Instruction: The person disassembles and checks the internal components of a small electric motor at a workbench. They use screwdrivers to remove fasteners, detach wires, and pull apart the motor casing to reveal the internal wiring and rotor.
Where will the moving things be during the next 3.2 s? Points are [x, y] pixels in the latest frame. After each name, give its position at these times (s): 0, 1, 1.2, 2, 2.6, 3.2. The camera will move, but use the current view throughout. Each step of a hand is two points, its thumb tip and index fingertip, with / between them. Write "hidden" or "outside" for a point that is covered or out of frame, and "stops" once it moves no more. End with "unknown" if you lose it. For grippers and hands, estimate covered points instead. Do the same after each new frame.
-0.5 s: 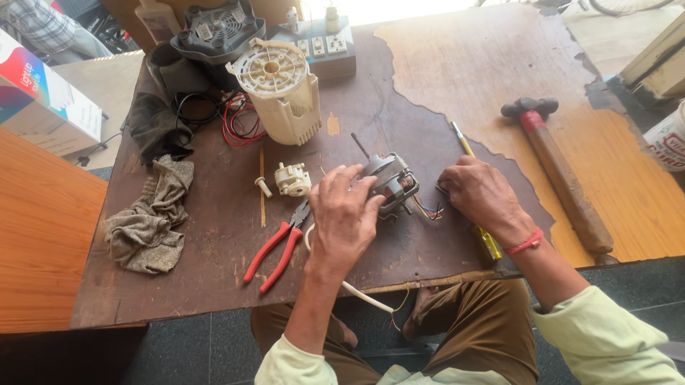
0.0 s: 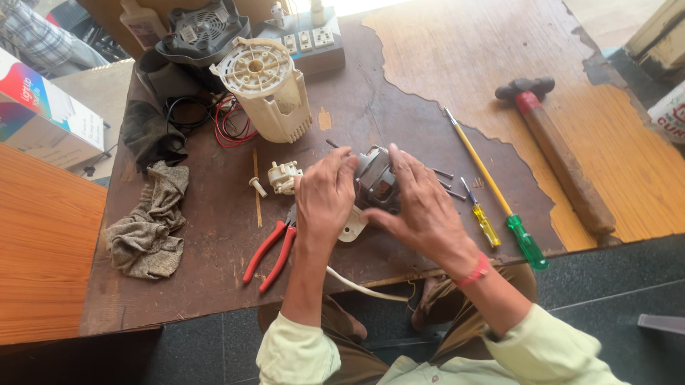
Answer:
left hand: [355, 157]/[347, 149] [365, 154]/[366, 154] [363, 152]/[365, 153] [371, 145]/[349, 119] [365, 135]/[337, 116] [357, 166]/[328, 132]
right hand: [369, 219]/[398, 146] [373, 204]/[398, 156] [374, 205]/[400, 157] [372, 203]/[395, 147] stops

